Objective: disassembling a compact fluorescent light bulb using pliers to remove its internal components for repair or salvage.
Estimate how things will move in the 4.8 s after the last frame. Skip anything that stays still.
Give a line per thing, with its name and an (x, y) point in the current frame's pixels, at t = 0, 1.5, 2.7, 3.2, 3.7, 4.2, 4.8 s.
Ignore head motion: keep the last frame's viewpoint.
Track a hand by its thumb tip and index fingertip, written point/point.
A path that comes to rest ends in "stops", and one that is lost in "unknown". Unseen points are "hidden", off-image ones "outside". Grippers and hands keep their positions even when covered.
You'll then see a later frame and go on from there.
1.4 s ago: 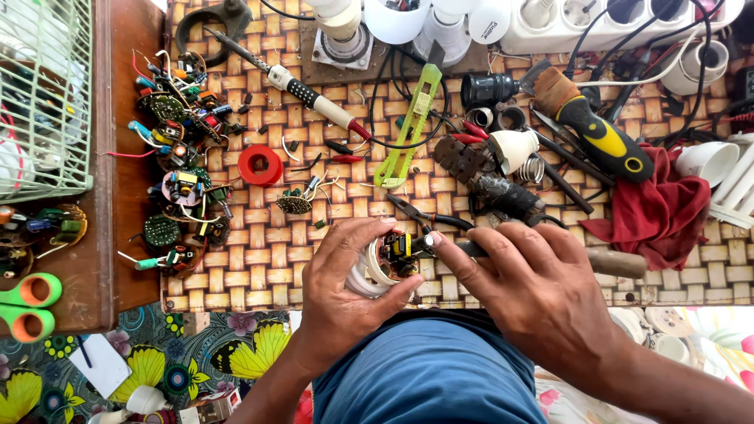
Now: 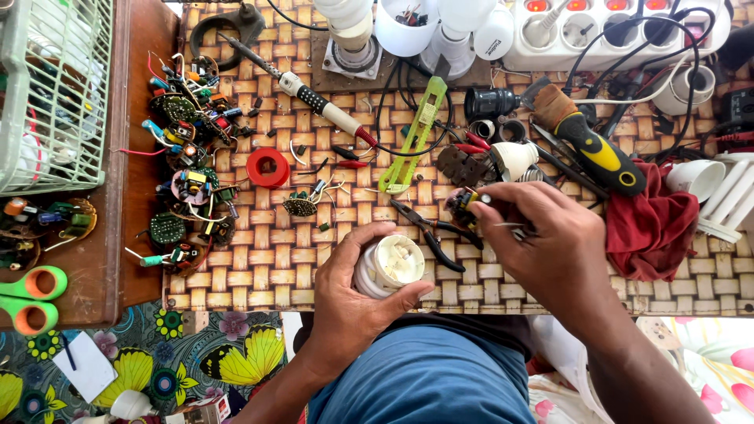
white spiral CFL bulb: (389, 266) (384, 287) (386, 297) (383, 298) (379, 302) (379, 309) (376, 311)
round circuit board with yellow transformer: (464, 206) (433, 181) stops
black needle-nose pliers: (431, 231) (429, 233) (432, 260) (431, 268) (427, 270) (437, 263) (433, 269)
left hand: (430, 285)/(390, 232) (384, 259)/(389, 250) (395, 267)/(391, 262) (395, 266)/(392, 264) (393, 270)/(388, 267) (391, 275)/(387, 277) (391, 275)/(387, 274)
right hand: (476, 206)/(485, 195) (432, 250)/(441, 232) (430, 275)/(447, 268) (426, 275)/(448, 273) (425, 276)/(446, 278) (434, 273)/(445, 273) (432, 278)/(444, 279)

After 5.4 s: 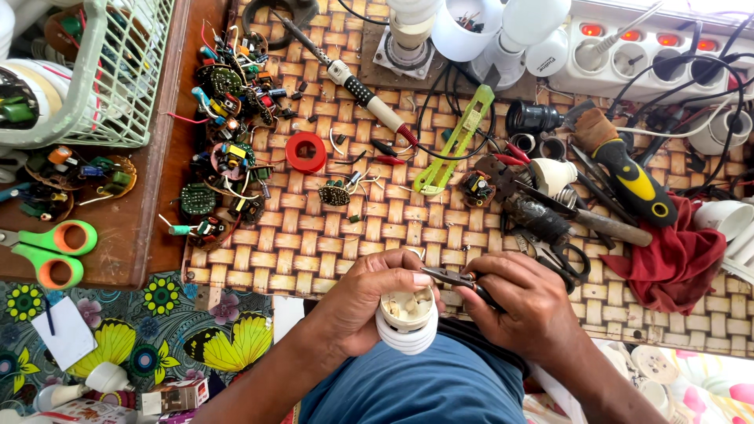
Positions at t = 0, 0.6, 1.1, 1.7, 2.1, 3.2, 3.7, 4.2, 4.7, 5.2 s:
white spiral CFL bulb: (406, 318) (404, 310) (400, 311) (406, 320) (408, 322) (410, 294) (411, 291) stops
black needle-nose pliers: (467, 283) (460, 277) (469, 278) (471, 279) (466, 285) (485, 270) (465, 277) (467, 271) stops
left hand: (427, 282)/(421, 275) (423, 273)/(420, 271) (417, 274)/(416, 273) (425, 283)/(422, 283) (423, 286)/(422, 281) (419, 255)/(420, 256) (418, 253)/(419, 259) (424, 259)/(424, 257) stops
right hand: (459, 287)/(479, 292) (457, 281)/(475, 297) (462, 285)/(473, 294) (469, 287)/(480, 295) (462, 292)/(472, 297) (477, 276)/(483, 285) (460, 285)/(472, 289) (461, 275)/(483, 291) stops

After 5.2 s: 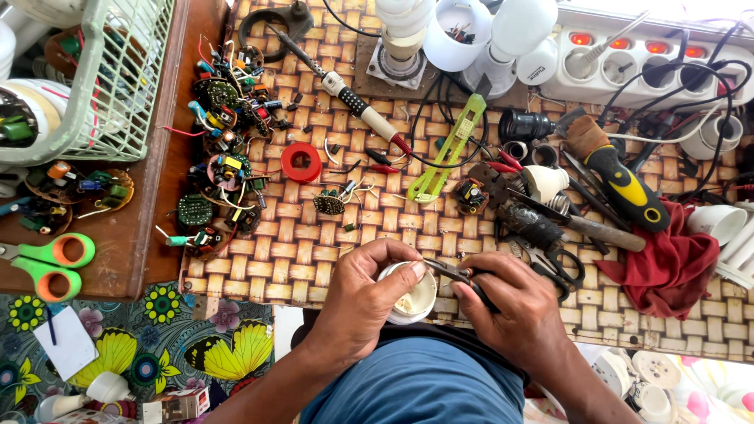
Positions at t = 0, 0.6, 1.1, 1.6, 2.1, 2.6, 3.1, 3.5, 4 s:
white spiral CFL bulb: (409, 294) (410, 296) (411, 297) (413, 300) (395, 281) (391, 282) (391, 280) (386, 279) (413, 264)
black needle-nose pliers: (464, 278) (462, 277) (468, 274) (464, 274) (462, 274) (454, 277) (448, 276) (531, 226) (469, 240)
left hand: (422, 267)/(420, 262) (425, 267)/(422, 260) (428, 268)/(423, 262) (426, 267)/(428, 259) (406, 263)/(406, 262) (404, 263)/(403, 259) (405, 261)/(405, 261) (392, 264)/(392, 260) (391, 265)/(419, 226)
right hand: (458, 284)/(471, 293) (458, 280)/(472, 292) (461, 276)/(476, 289) (460, 279)/(473, 294) (458, 283)/(469, 292) (450, 285)/(462, 291) (442, 282)/(462, 295) (533, 239)/(509, 264) (444, 269)/(449, 281)

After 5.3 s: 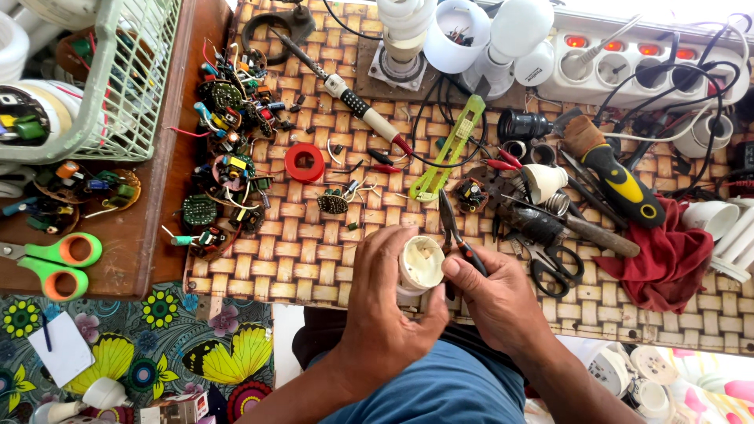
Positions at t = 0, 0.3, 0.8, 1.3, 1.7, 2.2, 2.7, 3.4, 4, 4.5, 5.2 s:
white spiral CFL bulb: (418, 265) (421, 272) (417, 273) (414, 276) (410, 279) (406, 277) (409, 275) (416, 276) (423, 272) (418, 275) (414, 282)
black needle-nose pliers: (457, 237) (466, 229) (462, 231) (457, 234) (466, 249) (468, 270) (461, 271) (466, 271) (468, 264) stops
left hand: (437, 282)/(410, 229) (454, 292)/(415, 239) (432, 269)/(429, 243) (434, 260)/(434, 246) (422, 259)/(423, 246) (418, 259)/(416, 246) (423, 261)/(417, 251) (429, 266)/(425, 252) (428, 262)/(427, 249) (427, 260)/(426, 252) (426, 262)/(419, 254)
right hand: (447, 264)/(443, 272) (448, 258)/(462, 274) (437, 262)/(449, 264) (435, 267)/(445, 269) (450, 269)/(449, 279) (459, 277)/(471, 284) (456, 278)/(467, 282) (463, 274)/(481, 285) (463, 273)/(487, 278) (465, 268)/(488, 278) (465, 268)/(479, 280)

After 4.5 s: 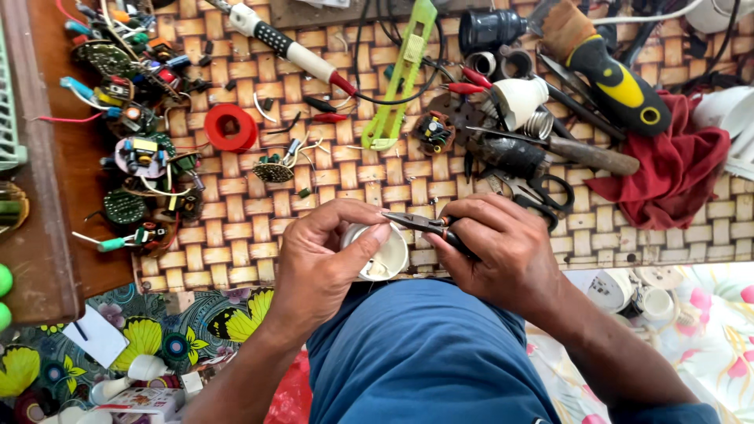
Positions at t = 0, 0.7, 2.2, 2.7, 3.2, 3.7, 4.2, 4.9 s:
white spiral CFL bulb: (377, 251) (376, 258) (370, 251) (368, 258) (367, 257) (360, 265) (364, 274) (364, 276)
black needle-nose pliers: (434, 227) (433, 229) (423, 216) (416, 222) (412, 224) (469, 193) (418, 241) (424, 232)
left hand: (385, 231)/(382, 223) (385, 233)/(377, 223) (379, 218)/(374, 207) (376, 222)/(372, 214) (371, 222)/(366, 217) (365, 230)/(356, 225) (373, 237)/(363, 231) (373, 237)/(367, 234)
right hand: (428, 235)/(458, 241) (428, 235)/(448, 243) (419, 220)/(442, 235) (409, 227)/(433, 239) (402, 231)/(420, 237) (460, 206)/(453, 219) (415, 253)/(432, 258) (420, 245)/(436, 250)

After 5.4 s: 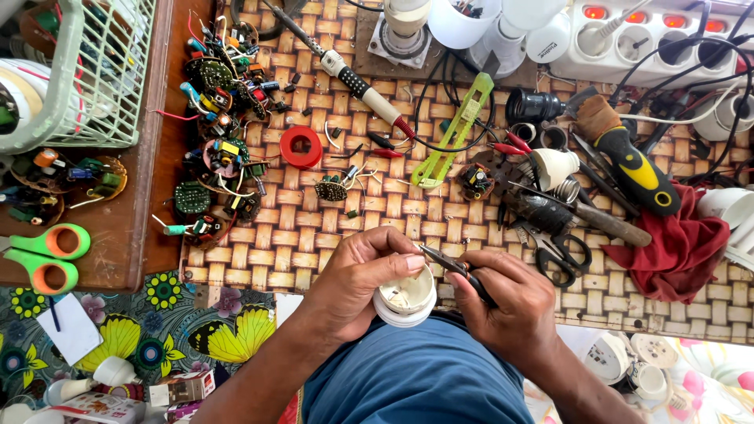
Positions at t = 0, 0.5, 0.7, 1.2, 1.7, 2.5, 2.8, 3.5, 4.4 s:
white spiral CFL bulb: (404, 294) (398, 290) (399, 289) (403, 296) (404, 299) (405, 296) (402, 295) (402, 296) (401, 272)
black needle-nose pliers: (458, 269) (466, 259) (469, 257) (458, 262) (456, 265) (457, 266) (456, 262) (458, 261) (451, 221)
left hand: (419, 262)/(411, 258) (409, 256)/(408, 250) (410, 257)/(406, 254) (419, 263)/(413, 263) (422, 266)/(413, 267) (421, 262)/(411, 267) (419, 258)/(410, 264) (420, 259)/(410, 262) (397, 225)/(407, 237)
right hand: (456, 273)/(472, 289) (463, 267)/(456, 285) (463, 264)/(476, 280) (452, 273)/(463, 276) (451, 272)/(466, 277) (451, 270)/(468, 277) (453, 265)/(473, 279) (451, 266)/(469, 276) (446, 231)/(459, 223)

